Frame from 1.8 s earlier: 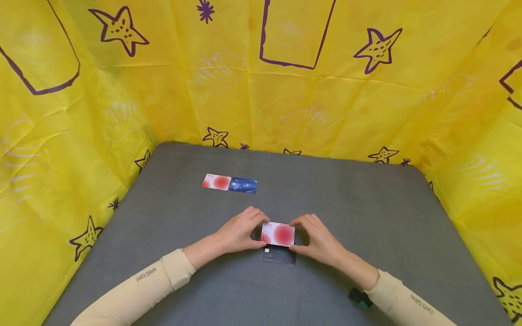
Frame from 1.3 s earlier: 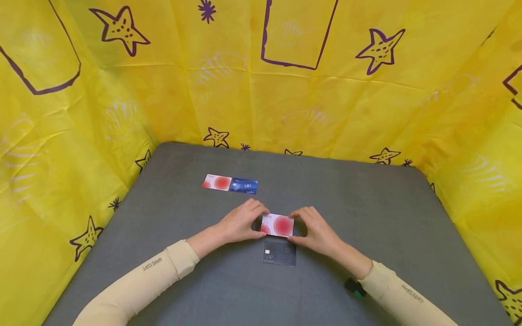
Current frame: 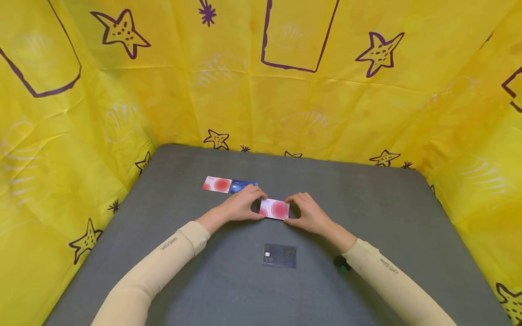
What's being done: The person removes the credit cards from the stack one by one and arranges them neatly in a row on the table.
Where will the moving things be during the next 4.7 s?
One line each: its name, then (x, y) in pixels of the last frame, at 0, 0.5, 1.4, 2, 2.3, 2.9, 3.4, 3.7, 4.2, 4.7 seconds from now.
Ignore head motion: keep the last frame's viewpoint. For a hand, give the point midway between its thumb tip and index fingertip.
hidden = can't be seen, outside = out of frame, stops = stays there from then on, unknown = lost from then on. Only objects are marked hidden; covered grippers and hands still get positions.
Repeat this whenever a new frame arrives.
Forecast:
white card with red circles: (275, 209) (273, 202) (271, 195) stops
left hand: (262, 210) (261, 203) (259, 195) stops
right hand: (282, 214) (280, 207) (278, 198) stops

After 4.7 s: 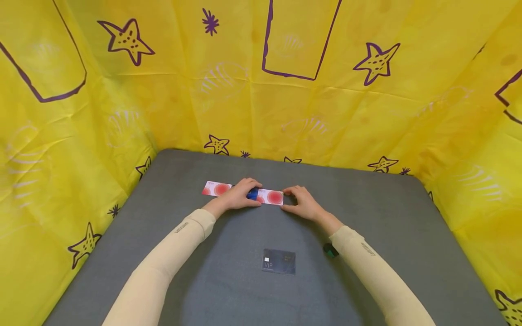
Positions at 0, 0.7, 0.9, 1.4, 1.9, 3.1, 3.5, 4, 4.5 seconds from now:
left hand: (258, 196) (258, 204) (259, 208) (263, 219) (266, 238) (268, 258) (268, 261) stops
right hand: (280, 201) (284, 208) (285, 212) (290, 220) (290, 236) (289, 258) (288, 261) (286, 267) (286, 267)

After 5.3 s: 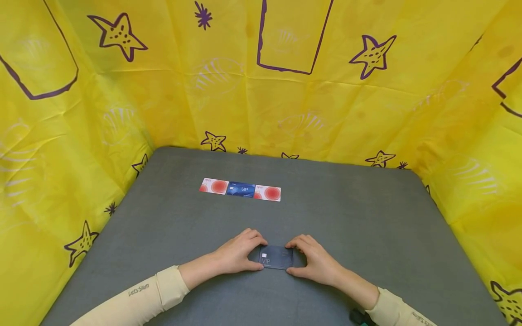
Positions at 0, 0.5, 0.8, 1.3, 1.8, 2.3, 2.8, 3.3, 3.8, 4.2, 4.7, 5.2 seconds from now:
plain black chip card: (277, 257) (277, 256) (277, 255) (278, 252) (281, 244) (284, 234) (288, 226) (290, 219) (292, 213) (294, 207) (296, 202) (295, 198)
left hand: (262, 259) (263, 258) (263, 257) (264, 253) (266, 245) (270, 235) (274, 226) (276, 219) (280, 214) (282, 207) (284, 202) (285, 197)
right hand: (284, 263) (285, 262) (285, 261) (286, 256) (288, 249) (291, 240) (294, 231) (297, 224) (299, 218) (300, 211) (302, 205) (301, 200)

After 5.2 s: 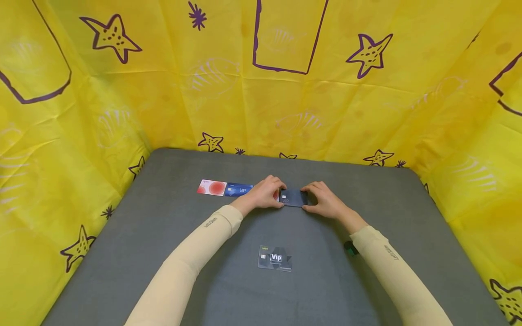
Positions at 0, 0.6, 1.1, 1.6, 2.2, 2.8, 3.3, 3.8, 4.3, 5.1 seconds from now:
left hand: (283, 198) (282, 197) (281, 197) (281, 197) (281, 197) (280, 197) (274, 200) (272, 209) (272, 222) (268, 249)
right hand: (300, 200) (300, 198) (298, 198) (299, 198) (298, 199) (300, 198) (300, 203) (294, 212) (290, 222) (284, 245)

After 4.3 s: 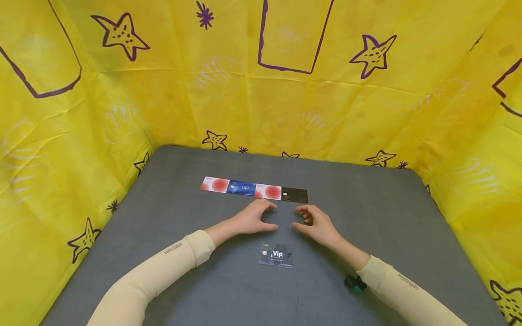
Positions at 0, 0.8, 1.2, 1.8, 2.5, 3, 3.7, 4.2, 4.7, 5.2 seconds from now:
left hand: (274, 219) (270, 245) (267, 255) (264, 257) (264, 257) (264, 257) (265, 257) (265, 257) (267, 256) (270, 247)
right hand: (292, 219) (285, 242) (284, 253) (282, 260) (283, 261) (283, 260) (282, 260) (283, 259) (284, 258) (288, 250)

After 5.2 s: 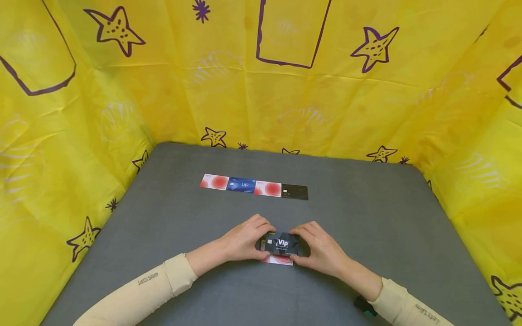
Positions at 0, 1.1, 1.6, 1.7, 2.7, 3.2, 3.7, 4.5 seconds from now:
dark patterned card with white Vip lettering: (281, 244) (296, 228) (304, 217) (306, 215) (316, 205) (323, 199) (324, 195) (323, 195)
left hand: (270, 245) (284, 229) (293, 218) (295, 216) (307, 205) (312, 199) stops
right hand: (288, 248) (303, 232) (310, 221) (311, 219) (322, 208) (328, 202) (329, 197) (328, 197)

